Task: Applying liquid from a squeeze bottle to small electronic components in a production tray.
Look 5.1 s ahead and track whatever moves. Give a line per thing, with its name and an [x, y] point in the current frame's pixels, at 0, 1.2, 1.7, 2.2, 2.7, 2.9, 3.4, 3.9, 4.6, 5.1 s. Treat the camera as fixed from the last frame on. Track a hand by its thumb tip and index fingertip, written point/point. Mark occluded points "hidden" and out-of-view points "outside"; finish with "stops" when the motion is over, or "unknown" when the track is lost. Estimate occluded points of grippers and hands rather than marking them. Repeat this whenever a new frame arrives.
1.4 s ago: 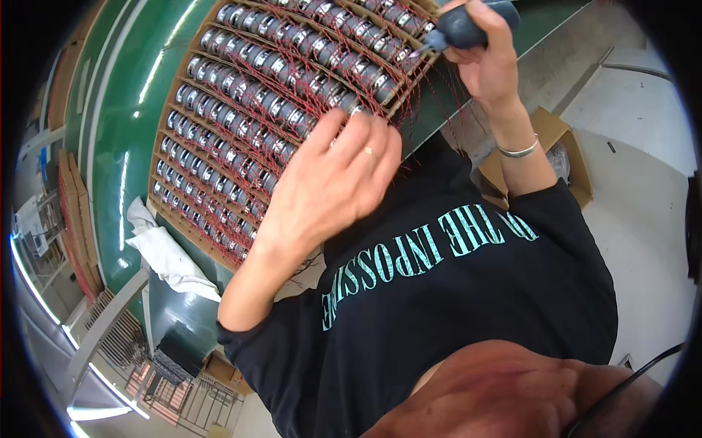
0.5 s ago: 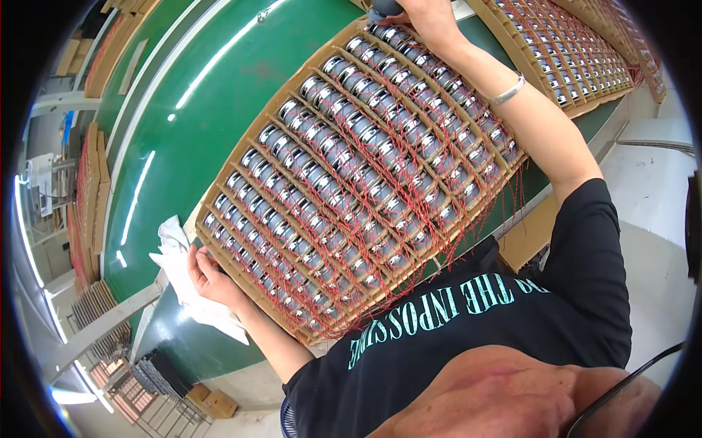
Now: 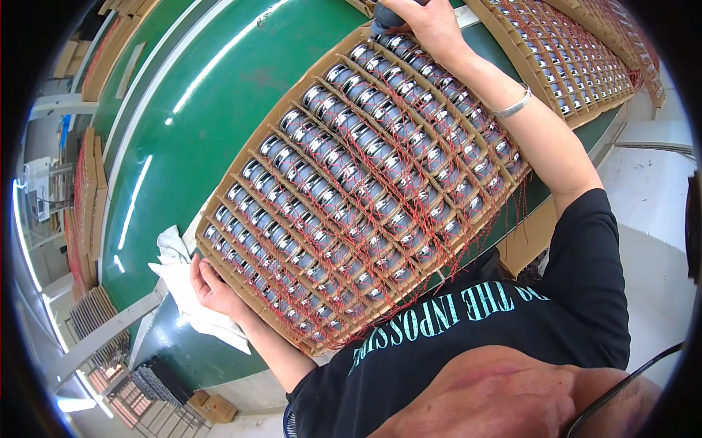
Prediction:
dark squeeze bottle with blue nozzle: hidden [389, 14] [387, 14] [388, 12] [415, 26] [413, 26] [413, 26] [413, 27] [424, 24] [422, 24]

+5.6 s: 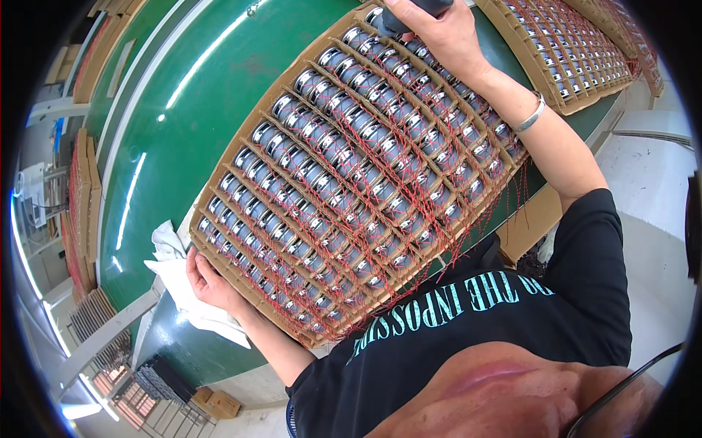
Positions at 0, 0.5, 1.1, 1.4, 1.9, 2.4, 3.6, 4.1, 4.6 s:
dark squeeze bottle with blue nozzle: [415, 9] [416, 14] [416, 19] [416, 20] [436, 20] [432, 19] [449, 38] stops
right hand: outside/[400, 8] outside/[408, 4] outside/[415, 10] outside/[414, 11] outside/[429, 12] [414, 2]/[428, 15] [423, 29]/[435, 40] stops

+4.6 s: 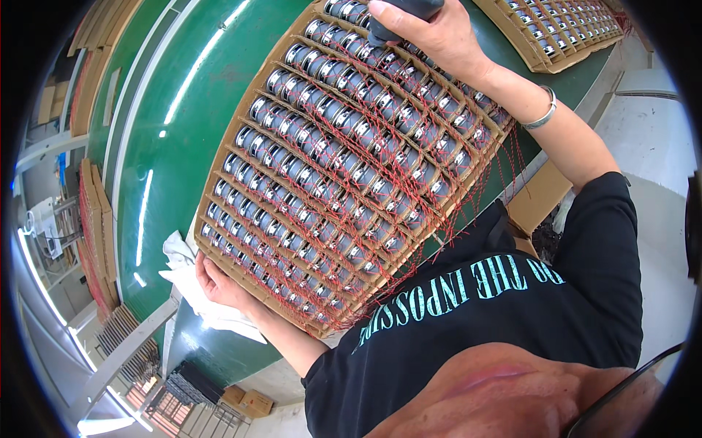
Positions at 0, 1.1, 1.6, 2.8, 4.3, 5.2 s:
dark squeeze bottle with blue nozzle: [405, 11] [407, 10] [404, 12] [438, 20] hidden [448, 19]
right hand: [374, 8]/[391, 18] outside/[402, 11] outside/[402, 11] [412, 10]/[420, 19] unknown

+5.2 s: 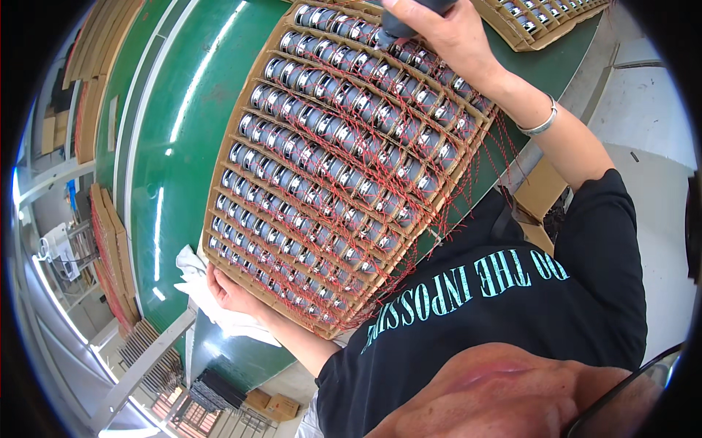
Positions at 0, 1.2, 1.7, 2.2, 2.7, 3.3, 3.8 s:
dark squeeze bottle with blue nozzle: [415, 10] [426, 28] [425, 29] [434, 22] [432, 22] [430, 25] [463, 51]
right hand: [392, 2]/[397, 4] [395, 25]/[413, 38] [396, 24]/[412, 36] [406, 11]/[416, 18] [406, 12]/[415, 22] [404, 12]/[413, 23] [440, 37]/[443, 46]

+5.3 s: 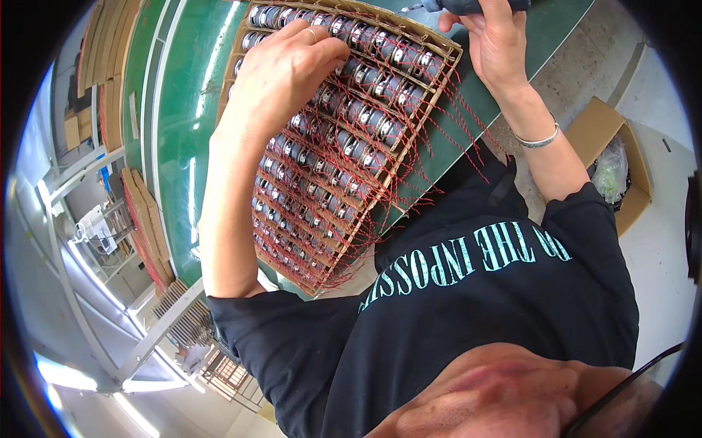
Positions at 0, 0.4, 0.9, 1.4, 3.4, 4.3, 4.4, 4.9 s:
dark squeeze bottle with blue nozzle: [478, 3] outside [380, 19] [377, 26] [384, 18] [415, 33] [414, 34] [420, 31]
left hand: [338, 58]/[340, 50] [312, 75]/[333, 57] [310, 108]/[345, 77] [308, 111]/[337, 73] unknown
right hand: outside outside [342, 22]/[369, 22] [343, 39]/[364, 28] [351, 19]/[366, 19] [384, 35]/[391, 30] [380, 39]/[388, 32] unknown

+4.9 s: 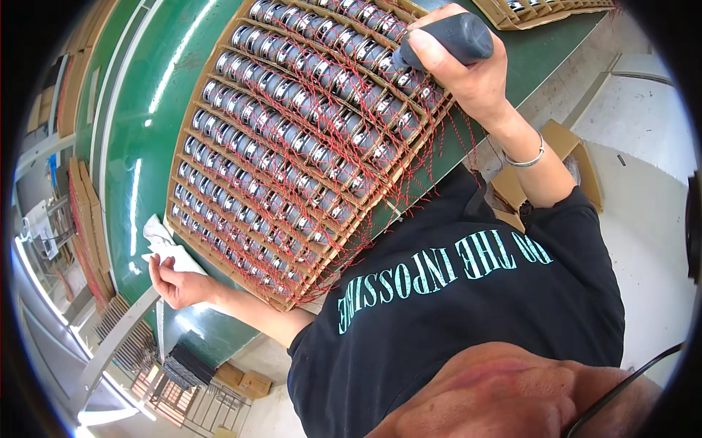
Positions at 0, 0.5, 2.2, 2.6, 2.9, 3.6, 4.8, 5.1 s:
dark squeeze bottle with blue nozzle: [457, 38] [462, 37] [484, 63] [488, 58] [486, 59] [487, 57] [499, 85] [500, 84]

